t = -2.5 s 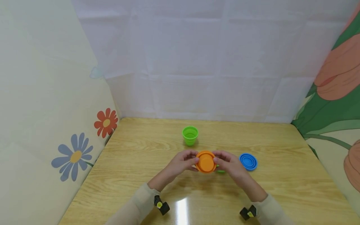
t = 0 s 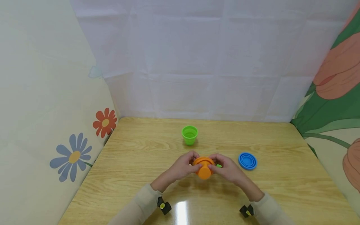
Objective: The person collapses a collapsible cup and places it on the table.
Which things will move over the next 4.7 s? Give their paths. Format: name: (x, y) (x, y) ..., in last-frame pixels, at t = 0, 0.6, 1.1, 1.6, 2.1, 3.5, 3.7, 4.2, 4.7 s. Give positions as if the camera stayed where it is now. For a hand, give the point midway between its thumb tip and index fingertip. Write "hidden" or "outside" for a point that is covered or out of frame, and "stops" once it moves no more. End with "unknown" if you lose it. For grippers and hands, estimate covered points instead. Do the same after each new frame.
orange collapsible cup: (204, 167) (204, 168) (203, 168) (205, 168) (205, 166) (205, 164) (206, 166) (205, 159) (206, 164)
left hand: (190, 162) (189, 164) (187, 165) (191, 164) (191, 160) (191, 157) (193, 158) (190, 153) (192, 156)
right hand: (195, 162) (195, 163) (195, 164) (196, 161) (195, 161) (197, 156) (196, 156) (200, 153) (199, 153)

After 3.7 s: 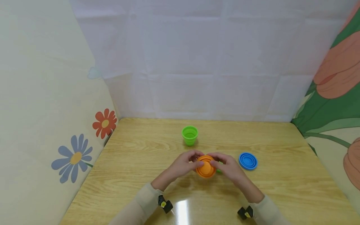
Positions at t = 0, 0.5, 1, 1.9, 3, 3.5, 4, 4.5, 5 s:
orange collapsible cup: (206, 166) (205, 160) (206, 165) (207, 164) (206, 166) (205, 166) (205, 164) (204, 165) (201, 159)
left hand: (193, 158) (190, 153) (192, 156) (191, 156) (192, 160) (190, 159) (190, 156) (189, 159) (185, 155)

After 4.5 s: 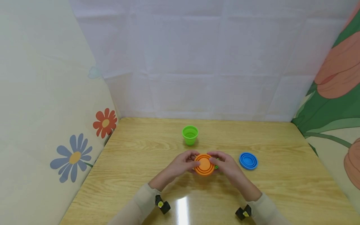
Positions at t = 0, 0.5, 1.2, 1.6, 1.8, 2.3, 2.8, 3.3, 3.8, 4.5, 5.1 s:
orange collapsible cup: (204, 164) (201, 158) (204, 162) (205, 163) (205, 163) (205, 163) (202, 163) (198, 163) (193, 164) (190, 163) (190, 163)
left hand: (189, 158) (185, 155) (187, 163) (187, 165) (187, 166) (185, 157) (183, 155) (179, 156) (176, 157) (174, 158) (171, 150)
right hand: (196, 155) (198, 153) (198, 154) (197, 155) (198, 155) (198, 154) (195, 154) (191, 155) (187, 156) (187, 153) (191, 144)

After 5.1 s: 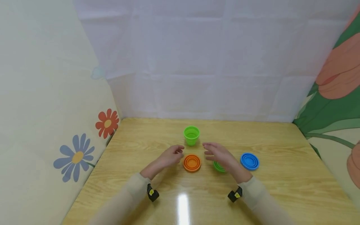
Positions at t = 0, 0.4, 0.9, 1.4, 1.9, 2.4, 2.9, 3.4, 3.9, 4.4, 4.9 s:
green collapsible cup: (192, 136) (192, 136) (191, 136) (192, 137) (194, 144) (195, 156) (199, 168) (201, 174) (203, 170) (202, 168) (202, 166)
left hand: (172, 150) (173, 138) (175, 136) (177, 136) (180, 137) (181, 147) (184, 159) (185, 166) (186, 166) (185, 164) (185, 161)
right hand: (192, 144) (189, 137) (185, 138) (185, 135) (187, 138) (188, 147) (192, 159) (194, 167) (196, 164) (195, 162) (196, 160)

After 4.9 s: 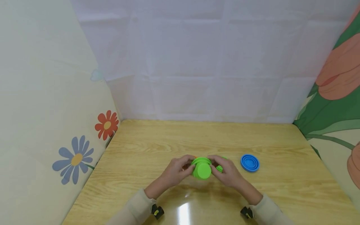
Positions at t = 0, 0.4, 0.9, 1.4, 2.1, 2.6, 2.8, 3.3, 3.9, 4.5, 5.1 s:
left hand: (185, 163) (185, 162) (185, 162) (186, 163) (183, 158) (188, 161) (186, 159) (183, 154) (184, 158) (188, 163) (188, 163)

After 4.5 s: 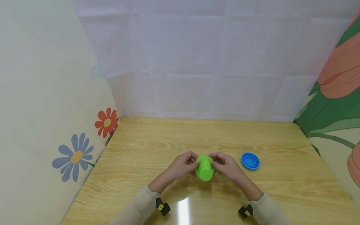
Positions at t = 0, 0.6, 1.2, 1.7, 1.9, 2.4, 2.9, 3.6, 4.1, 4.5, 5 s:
right hand: (197, 159) (196, 158) (197, 154) (198, 154) (198, 155) (198, 155) (197, 156) (194, 166) (194, 166) (196, 162) (195, 160)

